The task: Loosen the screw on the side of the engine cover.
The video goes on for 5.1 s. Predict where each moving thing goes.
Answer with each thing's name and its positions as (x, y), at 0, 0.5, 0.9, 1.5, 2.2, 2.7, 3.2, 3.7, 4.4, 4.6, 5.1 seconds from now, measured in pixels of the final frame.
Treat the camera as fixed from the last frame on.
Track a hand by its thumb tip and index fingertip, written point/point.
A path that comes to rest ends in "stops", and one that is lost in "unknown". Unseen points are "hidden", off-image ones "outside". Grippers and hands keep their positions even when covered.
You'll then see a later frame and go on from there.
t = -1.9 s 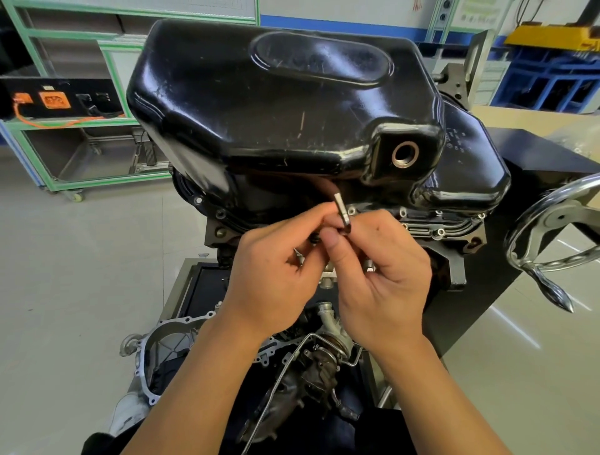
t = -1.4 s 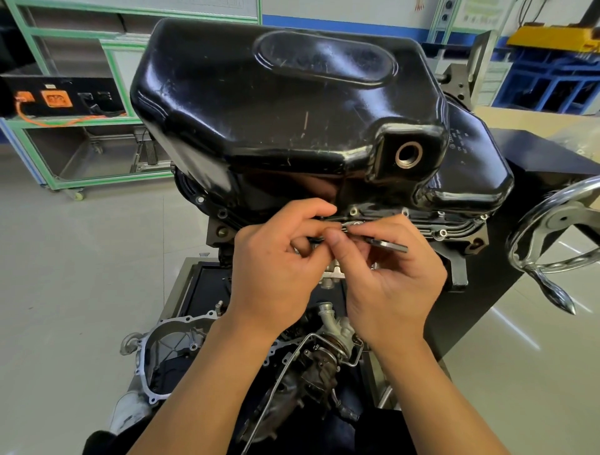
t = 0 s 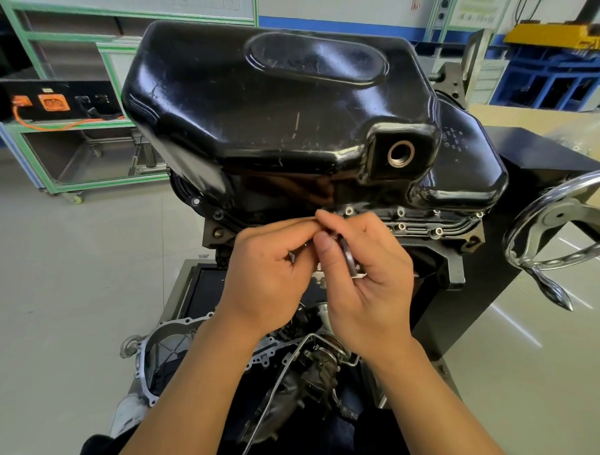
black L-shaped hex key: (344, 246) (322, 222) (343, 228) (344, 238) (345, 233) (350, 233) (349, 232) (346, 225) (350, 225) (361, 222) (363, 221)
small silver socket screw: hidden hidden hidden hidden hidden (309, 236) (309, 235) (309, 233) (311, 232) (314, 230) (319, 227)
left hand: (312, 231)/(328, 237) (322, 228)/(329, 226) (323, 230)/(337, 209) (315, 232)/(324, 222) (325, 232)/(332, 231) (323, 234)/(338, 218) (320, 231)/(330, 223) (323, 226)/(335, 219) (316, 228)/(338, 205) (324, 229)/(329, 199) (326, 231)/(321, 223)
right hand: (322, 235)/(324, 211) (320, 232)/(327, 224) (326, 229)/(324, 208) (318, 232)/(332, 224) (315, 234)/(333, 203) (321, 232)/(326, 214) (321, 228)/(332, 221) (325, 228)/(332, 206) (332, 227)/(339, 202) (324, 225)/(343, 214) (347, 222)/(345, 201)

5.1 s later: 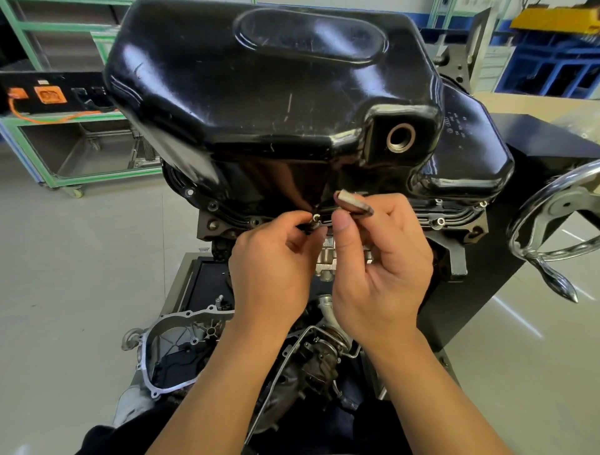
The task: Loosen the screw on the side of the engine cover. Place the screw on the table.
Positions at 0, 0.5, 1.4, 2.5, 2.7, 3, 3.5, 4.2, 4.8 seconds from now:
black L-shaped hex key: (361, 210) (383, 212) outside outside outside outside (446, 194) (401, 194) (417, 209)
thick silver flanged bolt: (297, 246) (300, 249) hidden hidden hidden hidden hidden hidden (332, 240)
left hand: (323, 222)/(318, 213) (326, 218)/(324, 216) (488, 308)/(500, 313) outside outside outside (374, 232)/(374, 200) (359, 209)/(368, 202) (365, 216)/(361, 193)
right hand: (344, 212)/(342, 189) (371, 207)/(358, 195) outside outside outside outside (420, 192)/(407, 204) (382, 197)/(366, 195) (406, 207)/(385, 197)

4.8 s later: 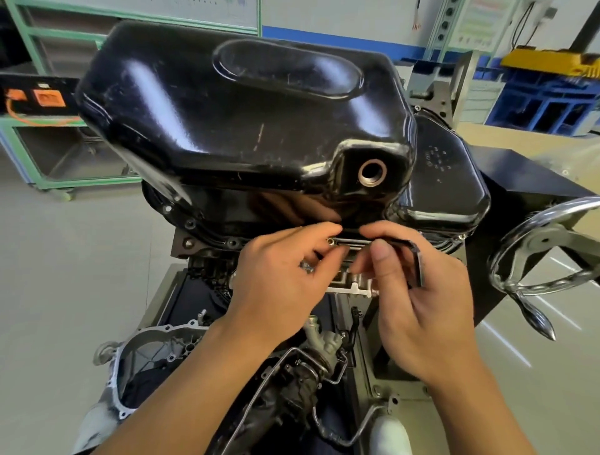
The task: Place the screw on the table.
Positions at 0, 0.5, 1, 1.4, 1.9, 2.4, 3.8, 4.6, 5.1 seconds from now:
black L-shaped hex key: (389, 243) (380, 240) (361, 218) (351, 254) (338, 229) (356, 219) (357, 240) (348, 233) (366, 245)
small silver socket screw: (332, 242) hidden hidden hidden hidden (328, 241) hidden (319, 241) hidden
left hand: (341, 245)/(338, 221) (343, 248)/(343, 225) (329, 235)/(337, 230) (325, 249)/(340, 224) (329, 231)/(339, 238) (336, 230)/(344, 215) (326, 238)/(335, 233) (327, 240)/(337, 230) (335, 239)/(348, 233)
right hand: (378, 240)/(358, 228) (365, 237)/(343, 233) (339, 235)/(344, 229) (334, 248)/(338, 227) (336, 231)/(351, 219) (343, 230)/(342, 215) (328, 236)/(344, 238) (334, 238)/(351, 229) (339, 238)/(347, 215)

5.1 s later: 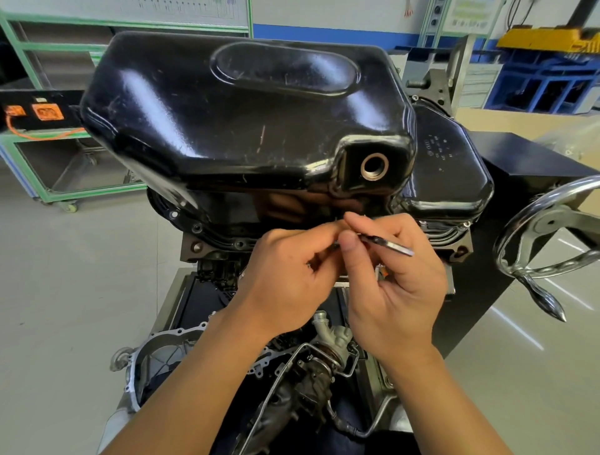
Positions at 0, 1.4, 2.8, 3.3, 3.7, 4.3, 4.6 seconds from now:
black L-shaped hex key: (373, 239) (370, 234) (379, 227) (381, 233) (386, 222) (391, 226) (385, 240)
left hand: (342, 235)/(354, 229) (348, 235)/(362, 214) (349, 232)/(360, 211) (348, 229)/(348, 229) (348, 228)/(358, 218) (354, 226)/(361, 218) (349, 231)/(347, 236)
right hand: (346, 233)/(353, 210) (359, 233)/(354, 210) (362, 228)/(360, 214) (360, 225)/(374, 221) (365, 227)/(369, 210) (371, 225)/(369, 207) (353, 229)/(365, 225)

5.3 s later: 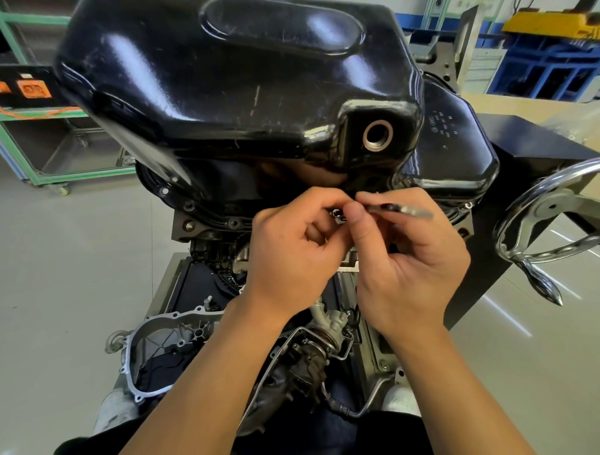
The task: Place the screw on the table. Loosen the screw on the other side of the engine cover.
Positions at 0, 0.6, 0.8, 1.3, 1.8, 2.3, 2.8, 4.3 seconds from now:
black L-shaped hex key: (384, 207) (393, 211) (393, 203) (404, 208) (405, 197) (534, 205) hidden (468, 206)
small silver socket screw: (337, 215) (336, 217) (336, 217) (336, 219) (333, 215) (383, 217) outside hidden
left hand: (349, 207)/(350, 198) (351, 202)/(347, 210) (352, 203)/(366, 188) (357, 208)/(340, 212) (338, 217)/(329, 211) (390, 216)/(390, 216) outside (376, 233)/(366, 196)
right hand: (355, 205)/(360, 196) (359, 201)/(361, 198) (363, 203)/(359, 188) (370, 197)/(369, 195) (388, 197)/(369, 181) (553, 198)/(525, 193) unknown

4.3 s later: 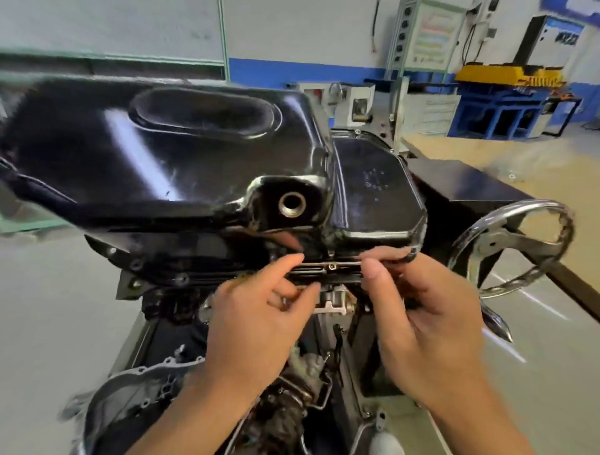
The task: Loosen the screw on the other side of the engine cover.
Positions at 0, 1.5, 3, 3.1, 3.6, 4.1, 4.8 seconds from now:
black L-shaped hex key: (384, 264) (390, 253) (377, 275) (365, 274) (343, 264) (361, 269) (373, 284)
left hand: (318, 286)/(306, 251) (334, 277)/(332, 260) (345, 270)/(351, 267) (348, 269)/(352, 260) (341, 264)/(342, 263) (343, 270)/(349, 260) (343, 267)/(349, 261)
right hand: (371, 256)/(356, 265) (370, 249)/(357, 257) (343, 271)/(344, 266) (346, 270)/(342, 259) (338, 273)/(348, 260) (342, 273)/(339, 264) (342, 276)/(342, 261)

